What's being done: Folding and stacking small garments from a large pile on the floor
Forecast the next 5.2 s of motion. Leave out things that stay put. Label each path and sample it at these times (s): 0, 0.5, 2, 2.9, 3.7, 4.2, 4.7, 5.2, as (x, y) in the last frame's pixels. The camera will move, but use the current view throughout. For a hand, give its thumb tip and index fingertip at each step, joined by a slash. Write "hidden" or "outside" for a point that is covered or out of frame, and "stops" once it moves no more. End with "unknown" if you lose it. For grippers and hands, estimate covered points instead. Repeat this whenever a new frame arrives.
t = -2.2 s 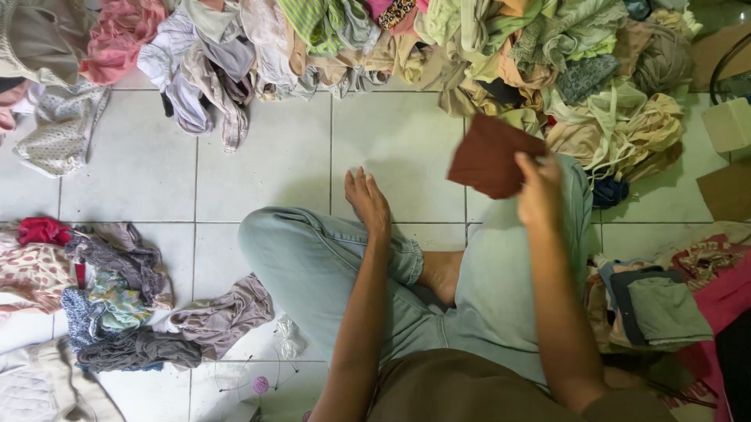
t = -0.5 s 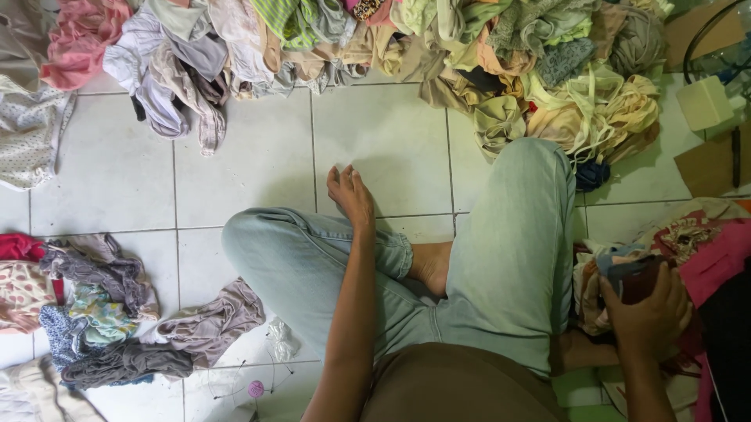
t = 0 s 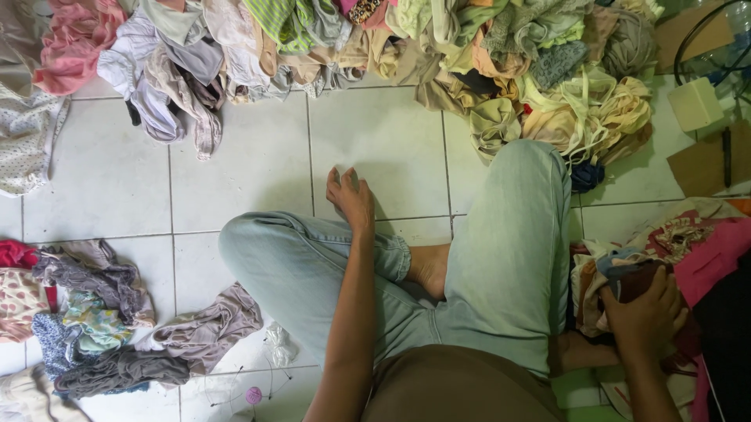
maroon folded garment: (640, 287) (673, 317) stops
cream underwear: (494, 125) (494, 125) (397, 194) (397, 175) (411, 170) (387, 175) (388, 187) (386, 195)
left hand: (358, 181)/(354, 170) (363, 186)/(354, 173) (376, 174)/(378, 178) (376, 189)/(374, 184) (361, 184)/(360, 181) (346, 187)/(338, 171) (367, 186)/(364, 177) (367, 173)/(368, 169)
right hand: (604, 284)/(665, 266) (508, 159)/(515, 143) (403, 197)/(403, 187) (418, 195)/(417, 166) (432, 144)/(437, 148) (428, 163)/(438, 139) (410, 198)/(409, 189) (402, 191)/(406, 181)

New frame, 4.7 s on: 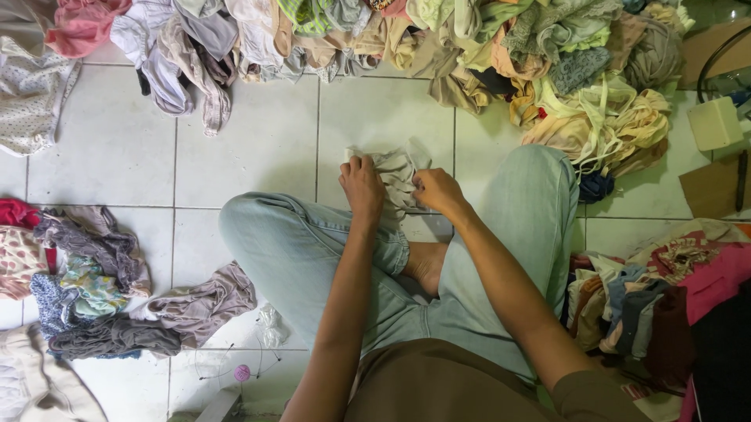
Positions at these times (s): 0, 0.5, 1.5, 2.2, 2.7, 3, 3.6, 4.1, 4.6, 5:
cream underwear: (395, 178) (392, 186) (402, 156) (393, 199) (399, 181) (404, 149) (402, 184) (414, 182) (398, 162) (401, 163)
left hand: (374, 176)/(372, 168) (377, 162)/(378, 158) (410, 192)/(408, 190) (342, 198)/(343, 190) (330, 184)/(334, 179) (335, 146)/(327, 138) (342, 198)/(340, 196) (335, 191)/(334, 187) (338, 144)/(338, 140) (342, 176)/(346, 176)
right hand: (416, 193)/(417, 183) (409, 185)/(415, 175) (427, 179)/(400, 164) (435, 204)/(452, 201) (470, 182)/(449, 163) (483, 140)/(477, 140) (464, 189)/(462, 186) (502, 177)/(497, 169) (462, 142)/(456, 135) (465, 167)/(456, 168)

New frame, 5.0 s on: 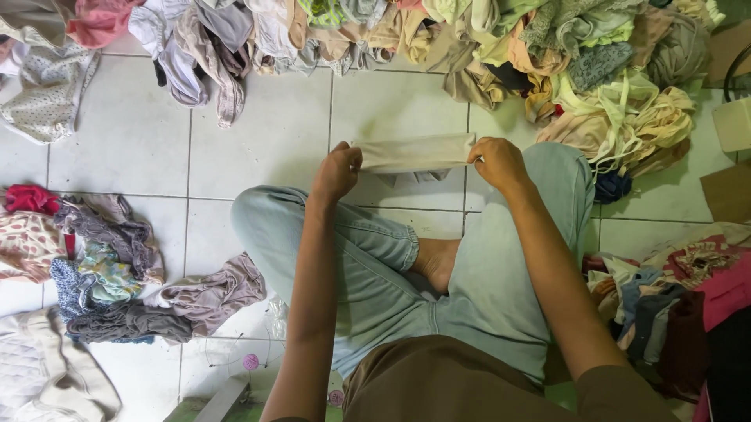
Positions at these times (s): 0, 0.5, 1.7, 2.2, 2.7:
cream underwear: (413, 157) (413, 160) (402, 163) (415, 184) (416, 176)
left hand: (353, 169)/(358, 169) (381, 184)/(382, 181) (395, 180)/(403, 174) (405, 179)/(416, 166) (376, 195)/(372, 180)
right hand: (478, 162)/(469, 163) (444, 184)/(433, 175) (396, 177)/(392, 165) (410, 173)/(410, 171) (411, 176)/(423, 167)

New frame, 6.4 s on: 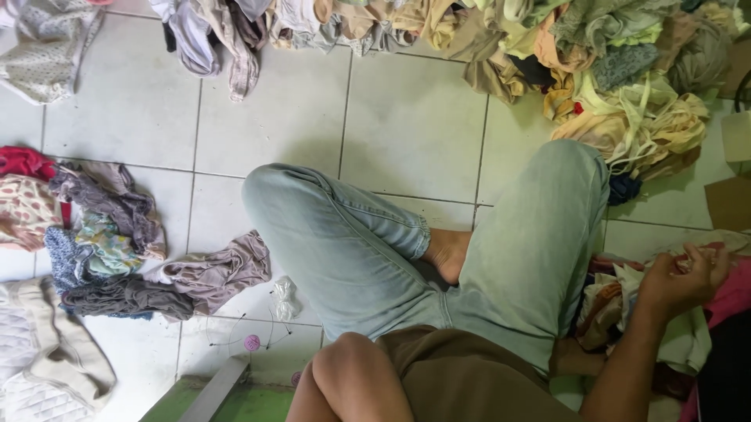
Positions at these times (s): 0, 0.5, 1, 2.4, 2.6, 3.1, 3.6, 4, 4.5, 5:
light pink underwear: (556, 52) (556, 52) (556, 52) (487, 121) (421, 168) (452, 167) (443, 151) (448, 140) (426, 148) (425, 143)
right hand: (677, 259)/(686, 244) (663, 262)/(670, 247) (652, 252)/(656, 238) (466, 164)/(471, 142) (442, 185)/(425, 170) (492, 153)/(490, 141) (512, 147)/(502, 135) (515, 172)/(507, 167) (492, 131)/(493, 116) (473, 172)/(481, 135)

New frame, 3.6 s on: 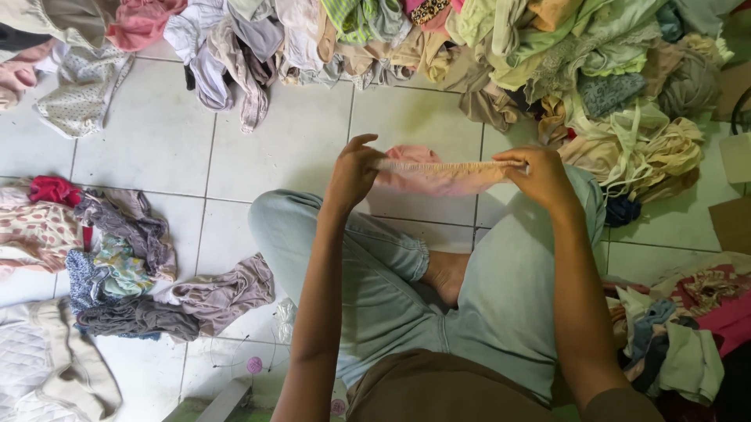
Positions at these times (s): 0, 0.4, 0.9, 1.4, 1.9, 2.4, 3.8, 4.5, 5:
light pink underwear: (440, 173) (444, 164) (426, 171) (426, 167) (428, 171) (428, 170) (429, 182) (429, 188) (428, 181)
left hand: (375, 164)/(385, 156) (380, 192)/(385, 185) (364, 160)/(364, 148) (382, 172)/(378, 157) (385, 188)/(379, 177) (386, 198)/(388, 195) (409, 193)/(382, 174) (412, 173)/(416, 181) (415, 178)/(420, 175)
right hand: (506, 169)/(495, 158) (510, 193)/(502, 188) (489, 154)/(489, 140) (474, 193)/(480, 158) (472, 202)/(474, 165) (461, 199)/(466, 195) (418, 181)/(418, 165) (438, 162)/(457, 153) (432, 162)/(431, 163)

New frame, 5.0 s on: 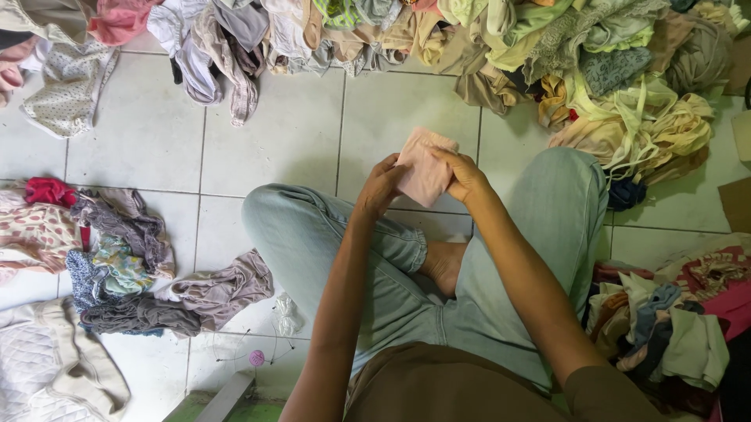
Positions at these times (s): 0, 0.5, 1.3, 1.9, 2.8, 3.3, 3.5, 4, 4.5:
left hand: (409, 164)/(415, 160) (396, 158)/(392, 161) (389, 154)/(385, 155) (400, 153)/(397, 160) (394, 173)/(387, 182) (393, 174)/(392, 179) (401, 170)/(400, 172) (398, 181)/(395, 181) (389, 160)/(390, 160)
right hand: (427, 146)/(427, 148) (436, 152)/(440, 161) (426, 151)/(438, 158) (431, 147)/(439, 154) (440, 146)/(449, 152) (442, 146)/(450, 151) (442, 146)/(451, 150) (413, 168)/(438, 134) (403, 184)/(429, 141)

